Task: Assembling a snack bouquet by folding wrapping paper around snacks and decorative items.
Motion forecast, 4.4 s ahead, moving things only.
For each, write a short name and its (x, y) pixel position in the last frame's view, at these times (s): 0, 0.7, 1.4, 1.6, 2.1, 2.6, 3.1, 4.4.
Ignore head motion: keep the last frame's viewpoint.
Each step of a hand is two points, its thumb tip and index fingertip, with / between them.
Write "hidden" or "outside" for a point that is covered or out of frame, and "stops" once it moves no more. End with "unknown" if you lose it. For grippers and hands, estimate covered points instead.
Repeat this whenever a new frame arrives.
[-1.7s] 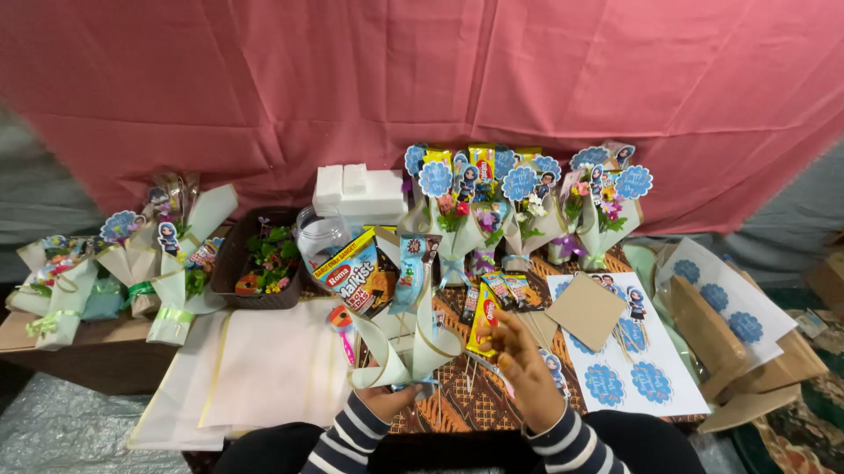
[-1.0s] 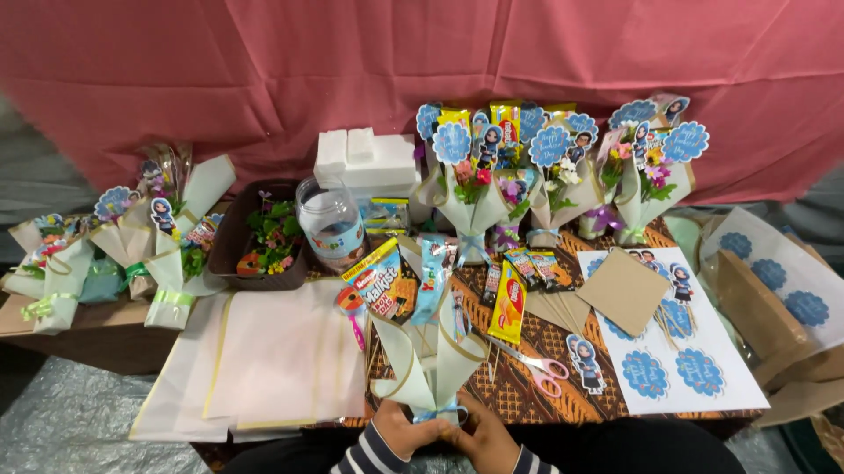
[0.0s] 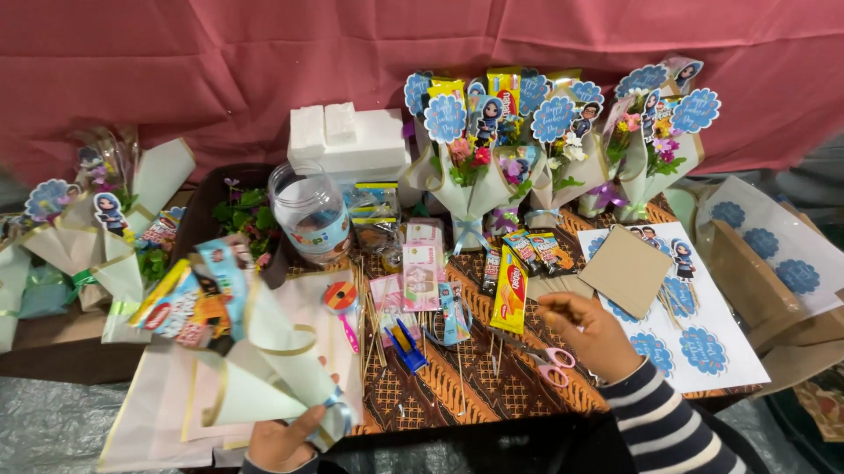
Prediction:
snack bouquet in pale green wrapping paper: (257, 358) (273, 352) (432, 381) (473, 396) (491, 394) (489, 392) (423, 353) (402, 335)
light blue ribbon: (335, 404) (359, 395) (448, 449) (479, 467) (484, 460) (487, 461) (454, 420) (445, 398)
left hand: (323, 409)/(310, 366) (344, 397)/(326, 363) (445, 442)/(425, 398) (474, 449)/(469, 405) (481, 452)/(472, 395) (483, 451)/(479, 400) (449, 414)/(437, 385) (439, 393)/(430, 363)
right hand: (545, 316)/(536, 306) (632, 286)/(622, 282) (587, 319)/(565, 308) (554, 361)/(528, 328) (527, 366)/(542, 365) (526, 362)/(533, 358) (712, 276)/(689, 275) (673, 288)/(663, 283)

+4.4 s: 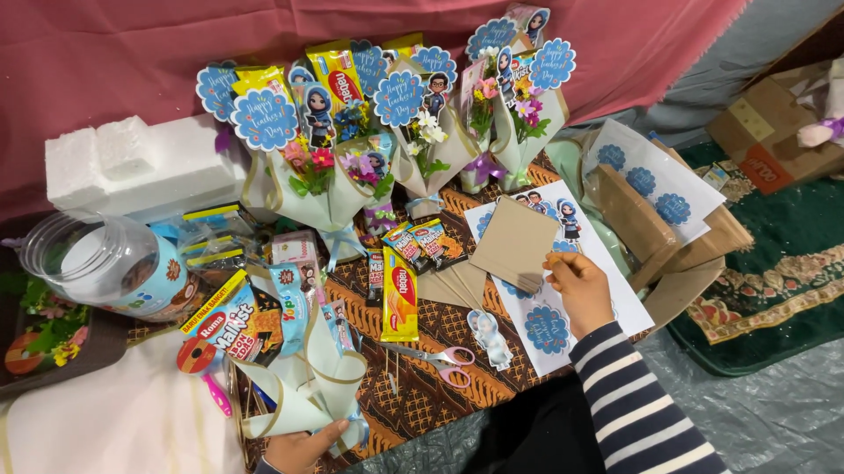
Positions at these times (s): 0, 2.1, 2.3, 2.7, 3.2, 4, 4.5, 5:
snack bouquet in pale green wrapping paper: (293, 369) (201, 367) (201, 368) (209, 379) (249, 368) (302, 381) (292, 376) (288, 392)
square brown cardboard piece: (514, 244) (510, 236) (507, 240) (511, 238) (520, 236) (424, 342) stops
light blue ribbon: (353, 424) (297, 411) (297, 405) (304, 406) (328, 415) (365, 442) stops
left hand: (344, 422)/(333, 389) (286, 413)/(280, 399) (284, 407)/(274, 360) (294, 408)/(281, 369) (327, 424)/(309, 370) outside/(367, 394) (344, 434)/(351, 410) (354, 437)/(359, 412)
right hand: (555, 261)/(546, 257) (494, 293)/(505, 250) (499, 286)/(505, 259) (515, 279)/(508, 269) (524, 264)/(523, 268) (380, 451)/(377, 406) (368, 456)/(366, 409) (365, 468)/(353, 465)

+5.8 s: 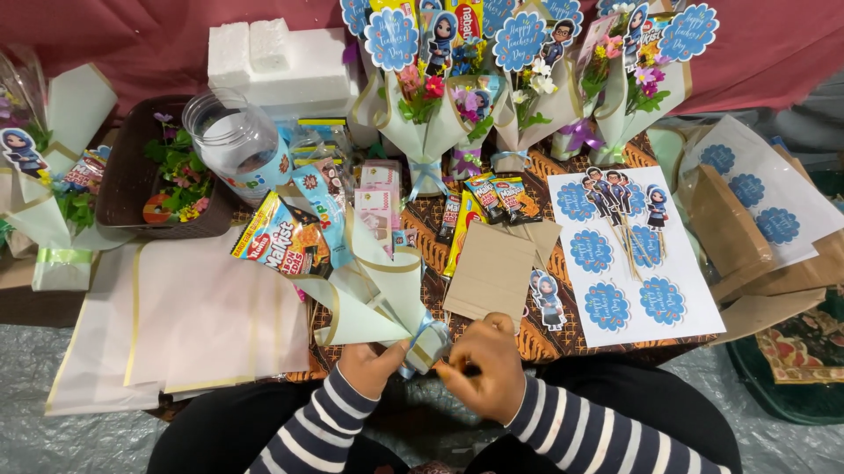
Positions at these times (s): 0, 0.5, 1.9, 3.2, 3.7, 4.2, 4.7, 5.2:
snack bouquet in pale green wrapping paper: (356, 283) (368, 286) (369, 286) (369, 284) (365, 285) (365, 286) (384, 286) (431, 290)
left hand: (408, 338)/(414, 333) (416, 339)/(423, 325) (413, 342)/(420, 336) (416, 335)/(416, 328) (414, 334)/(411, 327) (413, 331)/(411, 318) (430, 349)/(427, 324) (418, 352)/(408, 335)
right hand: (439, 368)/(454, 362) (424, 345)/(438, 299) (422, 350)/(432, 299) (443, 342)/(453, 316) (453, 355)/(437, 358) (444, 355)/(442, 356) (458, 323)/(458, 324) (458, 338)/(455, 333)

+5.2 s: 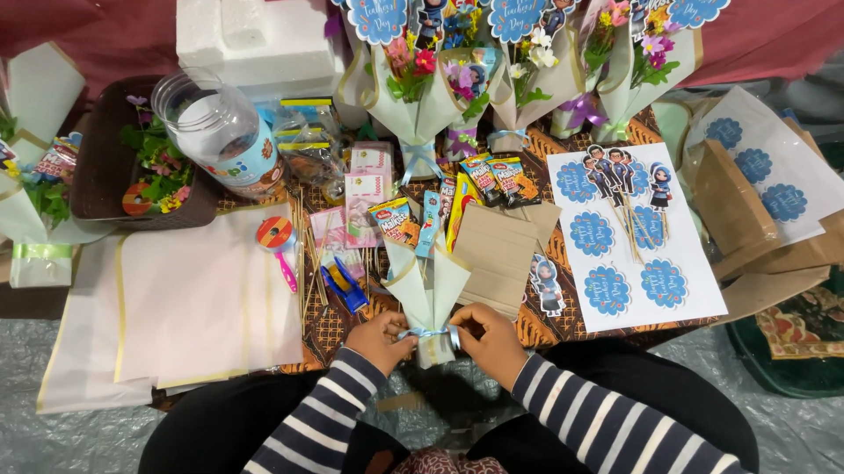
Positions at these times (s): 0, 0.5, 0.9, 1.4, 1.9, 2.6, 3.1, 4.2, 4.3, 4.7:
left hand: (414, 340)/(404, 322) (397, 331)/(402, 337) (394, 332)/(400, 342) (400, 331)/(402, 344) (422, 355)/(419, 353) (422, 356)/(423, 354) (408, 374)/(422, 366) stops
right hand: (455, 326)/(452, 321) (458, 322)/(460, 321) (459, 320)/(448, 322) (453, 324)/(432, 337) (458, 330)/(430, 333) (455, 328)/(429, 334) (457, 329)/(430, 334) (449, 320)/(437, 311) (449, 320)/(437, 314) (448, 310)/(442, 305)

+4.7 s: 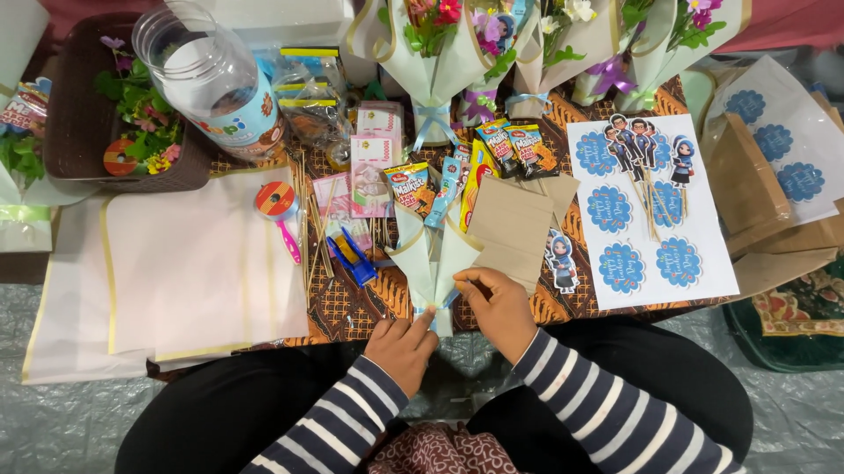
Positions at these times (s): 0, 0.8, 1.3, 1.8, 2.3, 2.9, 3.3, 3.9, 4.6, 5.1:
left hand: (422, 350)/(429, 341) (437, 342)/(439, 319) (434, 344)/(441, 319) (425, 343)/(435, 324) (421, 348)/(431, 328) (431, 324)/(420, 316) (426, 321)/(423, 313) (428, 321)/(415, 325) stops
right hand: (460, 286)/(454, 282) (451, 308)/(453, 310) (445, 305)/(444, 313) (442, 329)/(434, 320) (443, 341)/(432, 329) (439, 362)/(427, 340) (441, 340)/(454, 336) (432, 341)/(453, 345) (426, 337)/(444, 336) (430, 343)/(450, 337)

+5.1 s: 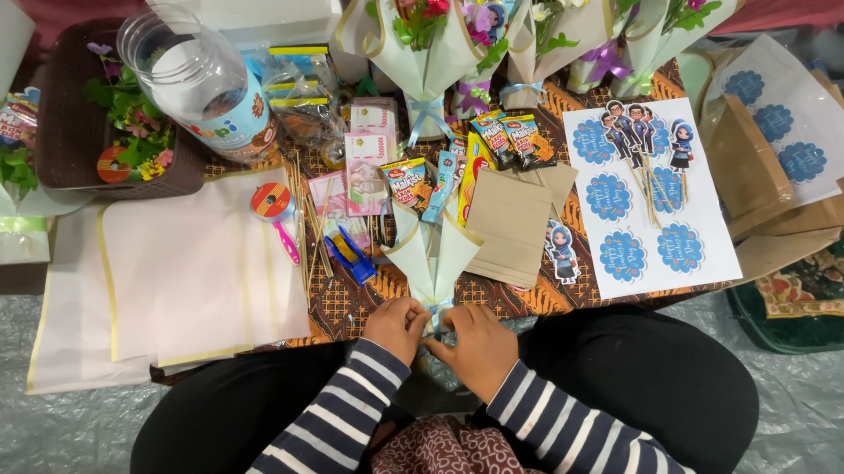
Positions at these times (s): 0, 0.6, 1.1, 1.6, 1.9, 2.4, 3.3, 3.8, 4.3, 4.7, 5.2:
snack bouquet in pale green wrapping paper: (431, 250) (430, 247) (433, 247) (434, 248) (434, 250) (429, 251) (368, 261) (352, 264) (358, 270) (366, 268) (367, 267)
left hand: (425, 313)/(418, 319) (426, 315)/(419, 316) (423, 316)/(429, 311) (421, 317)/(423, 311) (421, 318)/(413, 313) (431, 311)/(409, 297) (428, 316)/(422, 298) (430, 325)/(412, 283) (431, 320)/(418, 293) (435, 323)/(425, 296) (432, 320)/(429, 309)
right hand: (430, 337)/(450, 330) (454, 322)/(454, 320) (467, 317)/(451, 313) (469, 317)/(442, 313) (467, 323)/(439, 310) (441, 335)/(437, 307) (450, 347)/(448, 336) (451, 343)/(462, 339) (452, 349)/(459, 316) (454, 349)/(448, 347) (436, 379)/(431, 361)

